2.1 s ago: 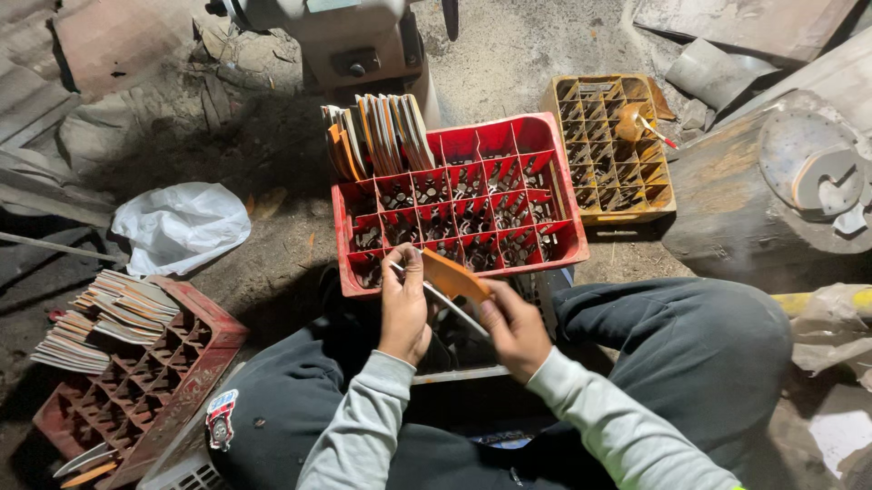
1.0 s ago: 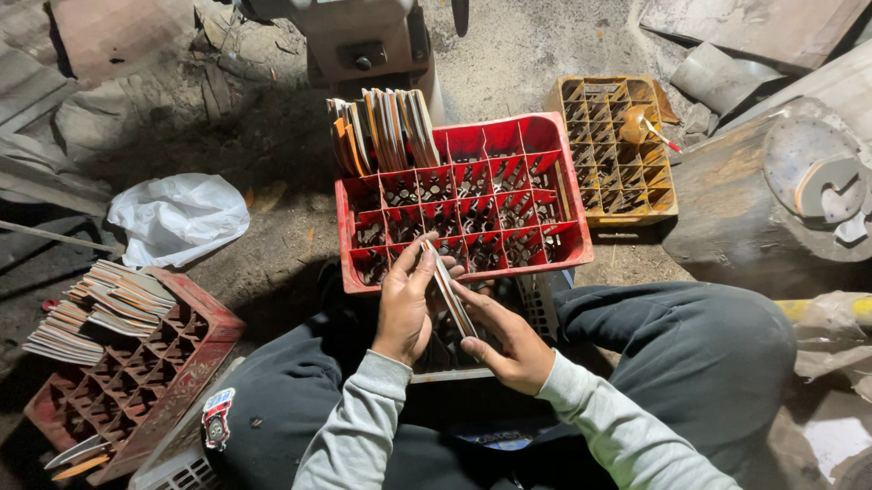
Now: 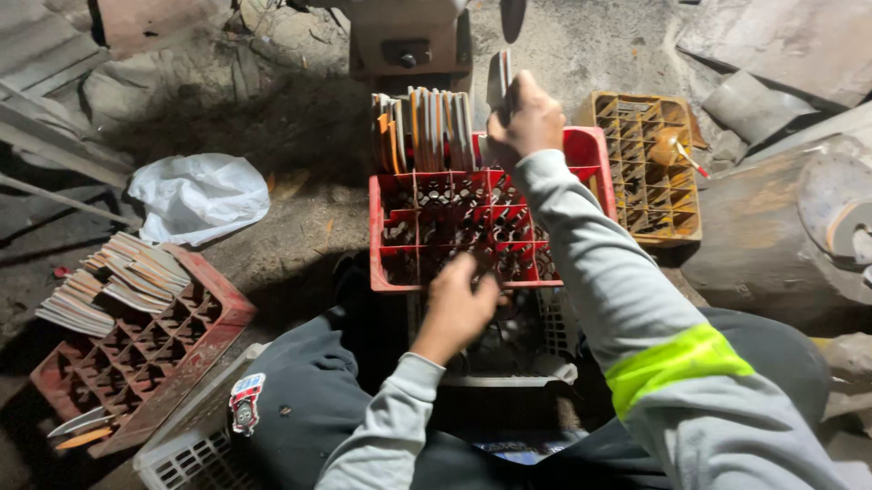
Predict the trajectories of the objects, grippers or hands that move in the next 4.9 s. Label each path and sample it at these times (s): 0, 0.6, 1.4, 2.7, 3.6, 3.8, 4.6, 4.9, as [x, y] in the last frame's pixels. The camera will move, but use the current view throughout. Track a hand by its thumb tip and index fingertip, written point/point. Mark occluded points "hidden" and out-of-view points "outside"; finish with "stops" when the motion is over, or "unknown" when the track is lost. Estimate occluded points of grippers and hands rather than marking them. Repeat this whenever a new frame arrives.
bunch of gray and orange curved plastic pieces: [501, 90] [474, 129] stops
bunch of mostly gray curved plastic pieces: hidden hidden hidden [451, 271] [437, 287] outside [542, 416] [538, 391]
gray curved plastic piece: hidden hidden hidden hidden [480, 296] [396, 306] hidden hidden
left hand: [494, 277]/[483, 265] [486, 285]/[475, 265] [466, 326]/[457, 329] [454, 284]/[458, 262] [457, 304]/[469, 299] outside [536, 478]/[532, 468] [504, 401]/[503, 407]
right hand: [496, 107]/[512, 93] [490, 173]/[495, 171] [475, 301]/[485, 279] [469, 338]/[475, 324] [485, 300]/[485, 286] [431, 291]/[419, 269] [434, 306]/[440, 292] [486, 339]/[480, 315]

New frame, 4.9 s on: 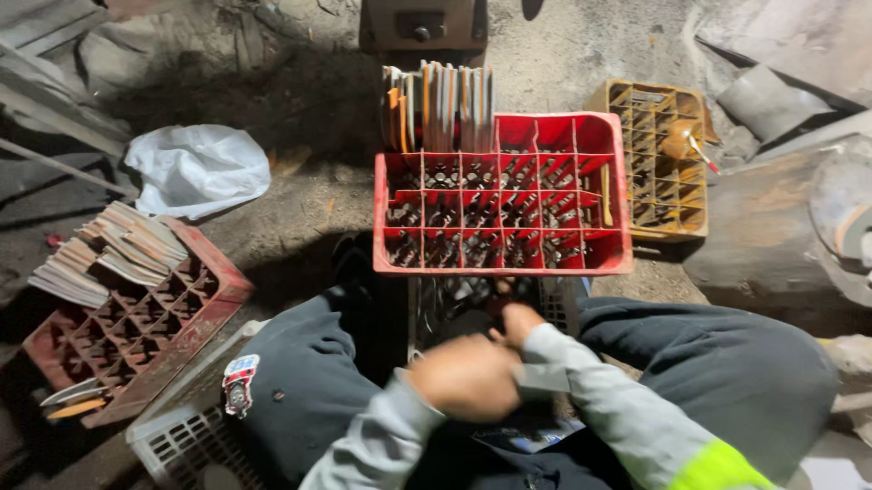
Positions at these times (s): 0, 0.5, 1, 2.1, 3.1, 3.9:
bunch of mostly gray curved plastic pieces: [537, 380] [476, 272] [488, 270] [468, 264] [450, 260] [492, 256]
left hand: [502, 388]/[501, 394] [494, 282]/[501, 267] [514, 298]/[506, 259] [484, 293]/[484, 281] [422, 223]/[457, 230] [481, 237]/[487, 247]
right hand: [484, 326]/[479, 302] [540, 282]/[539, 279] [538, 283]/[542, 285] [394, 376]/[390, 345] [475, 337]/[476, 308] [498, 282]/[502, 267]

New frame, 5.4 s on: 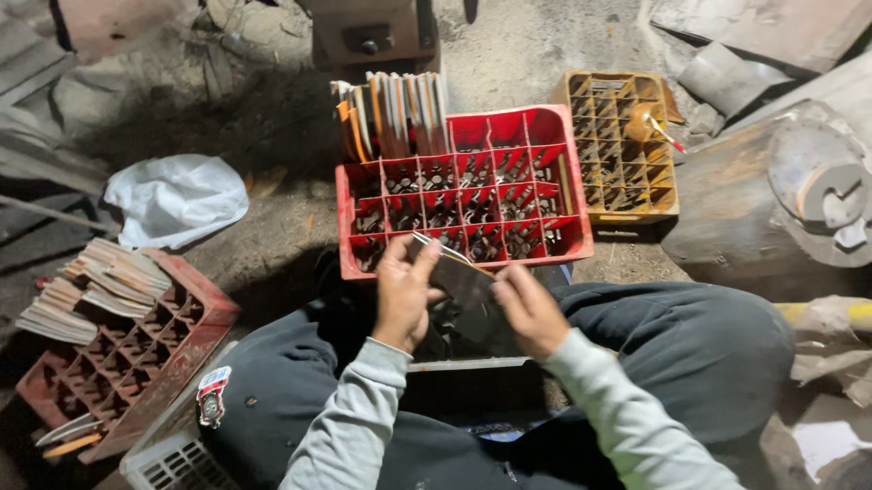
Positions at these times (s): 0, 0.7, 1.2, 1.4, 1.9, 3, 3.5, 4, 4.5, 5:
bunch of mostly gray curved plastic pieces: [456, 276] [469, 280] [455, 267] [452, 259] [436, 277] [450, 264] [517, 255] [532, 258] [512, 90] [476, 63]
left hand: [431, 242]/[429, 240] [433, 255]/[448, 243] [452, 270]/[431, 254] [486, 276]/[430, 236] [398, 241]/[434, 237] [456, 250]/[447, 222] [494, 279]/[489, 251] [507, 300]/[523, 288] [489, 260]/[503, 266] [514, 301]/[507, 301]
right hand: [498, 285]/[499, 289] [513, 270]/[497, 272] [479, 294]/[467, 273] [474, 289]/[460, 266] [458, 321]/[451, 277] [471, 312]/[470, 270] [535, 247]/[528, 232] [547, 260]/[536, 237] [520, 90]/[537, 72] [482, 75]/[493, 66]

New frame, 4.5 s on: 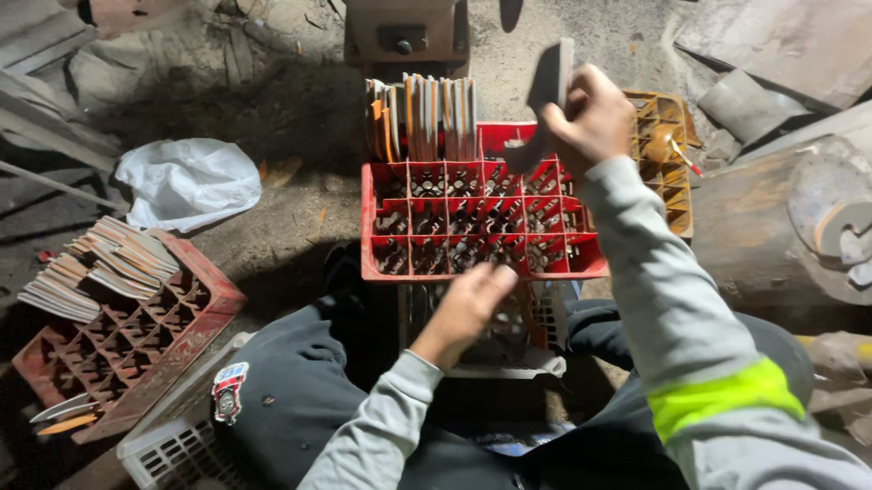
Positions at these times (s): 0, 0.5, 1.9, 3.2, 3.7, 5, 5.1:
bunch of mostly gray curved plastic pieces: [548, 103] [509, 72] [486, 119] stops
bunch of gray and orange curved plastic pieces: hidden hidden hidden [462, 284] [472, 281] [444, 303] [447, 320]
left hand: [508, 271]/[519, 277] [529, 314]/[520, 312] [477, 285]/[468, 271] [432, 241]/[460, 223] [457, 250]/[467, 217] [465, 276]/[462, 255] [475, 300]/[472, 274]
right hand: [550, 103]/[569, 87] [510, 84]/[522, 76] [408, 332]/[407, 315] [476, 343]/[466, 293] [487, 337]/[474, 287] [510, 331]/[508, 302] [524, 321]/[530, 302]

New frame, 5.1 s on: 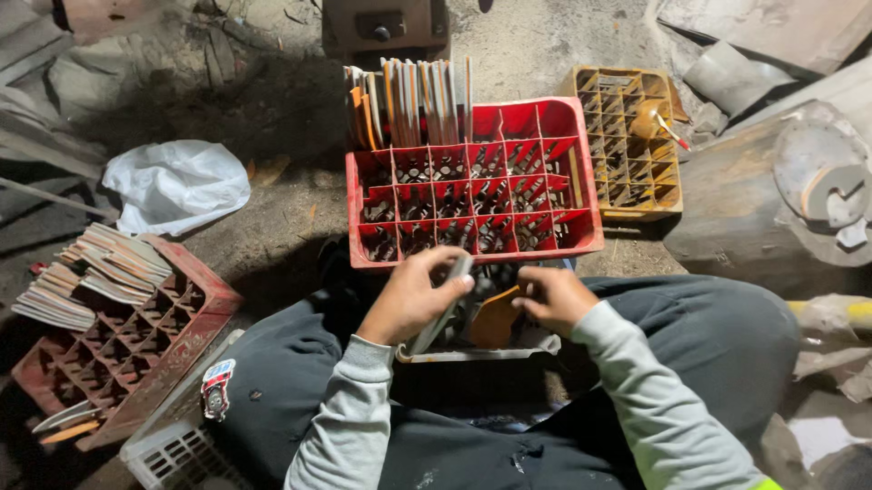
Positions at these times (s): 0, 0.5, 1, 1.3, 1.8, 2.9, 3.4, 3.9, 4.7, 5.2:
bunch of gray and orange curved plastic pieces: [441, 305] [424, 310] [487, 319] [447, 294] [463, 290] [474, 282] [463, 267] [457, 276] [460, 241] [506, 58]
orange curved plastic piece: [495, 316] [504, 273] [205, 451] hidden hidden hidden hidden hidden hidden hidden
left hand: [468, 282]/[464, 258] [455, 288]/[451, 271] [495, 336]/[493, 317] [450, 302]/[440, 290] [471, 300]/[466, 277] [441, 246]/[445, 242] [437, 233]/[445, 220] [429, 227]/[446, 219] [467, 227]/[463, 212] [502, 285]/[486, 269]
right hand: [520, 304]/[525, 285] [554, 252]/[551, 250] [360, 382]/[349, 351] [505, 297]/[517, 292] [498, 276]/[500, 273] [499, 278]/[483, 259] [477, 297]/[467, 257] [477, 332]/[463, 274] [470, 281]/[482, 258] [505, 73]/[523, 60]

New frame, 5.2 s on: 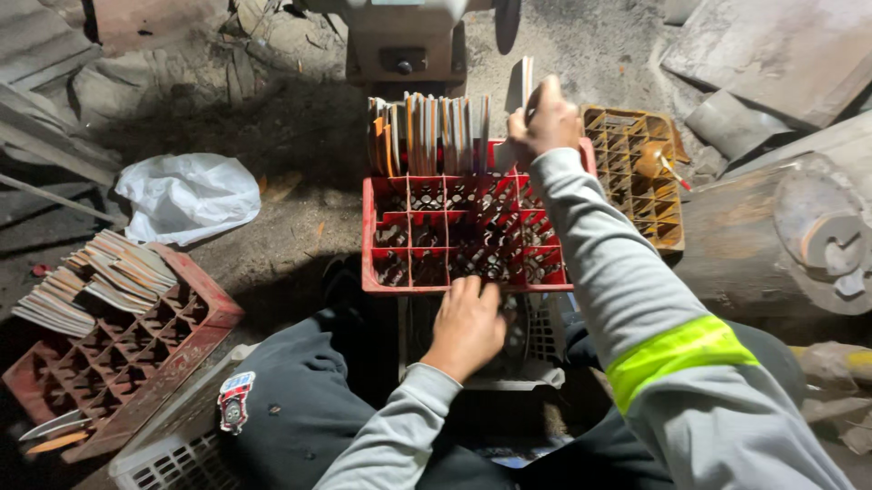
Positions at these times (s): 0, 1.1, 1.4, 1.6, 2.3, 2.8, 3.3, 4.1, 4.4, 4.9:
bunch of gray and orange curved plastic pieces: [522, 98] [487, 136] stops
light gray curved plastic piece: hidden hidden hidden hidden [484, 311] [476, 303] [475, 297] [467, 294] [478, 308] [507, 334]
gray curved plastic piece: hidden hidden hidden hidden hidden hidden hidden [533, 348] [539, 303] [544, 265]
left hand: [506, 315]/[491, 297] [501, 305]/[497, 294] [505, 311]/[495, 295] [495, 313]/[485, 295] [486, 333]/[488, 269] [483, 320]/[482, 284] [481, 311]/[480, 278] [475, 308]/[467, 273] [486, 296]/[490, 273] [495, 335]/[493, 322]
right hand: [518, 109]/[536, 99] [470, 320]/[480, 314] [481, 320]/[488, 314] [485, 324]/[490, 319] [523, 294]/[496, 305] [481, 332]/[481, 321] [479, 327]/[487, 316] [537, 347]/[527, 338] [542, 307]/[534, 287] [553, 292]/[540, 271]

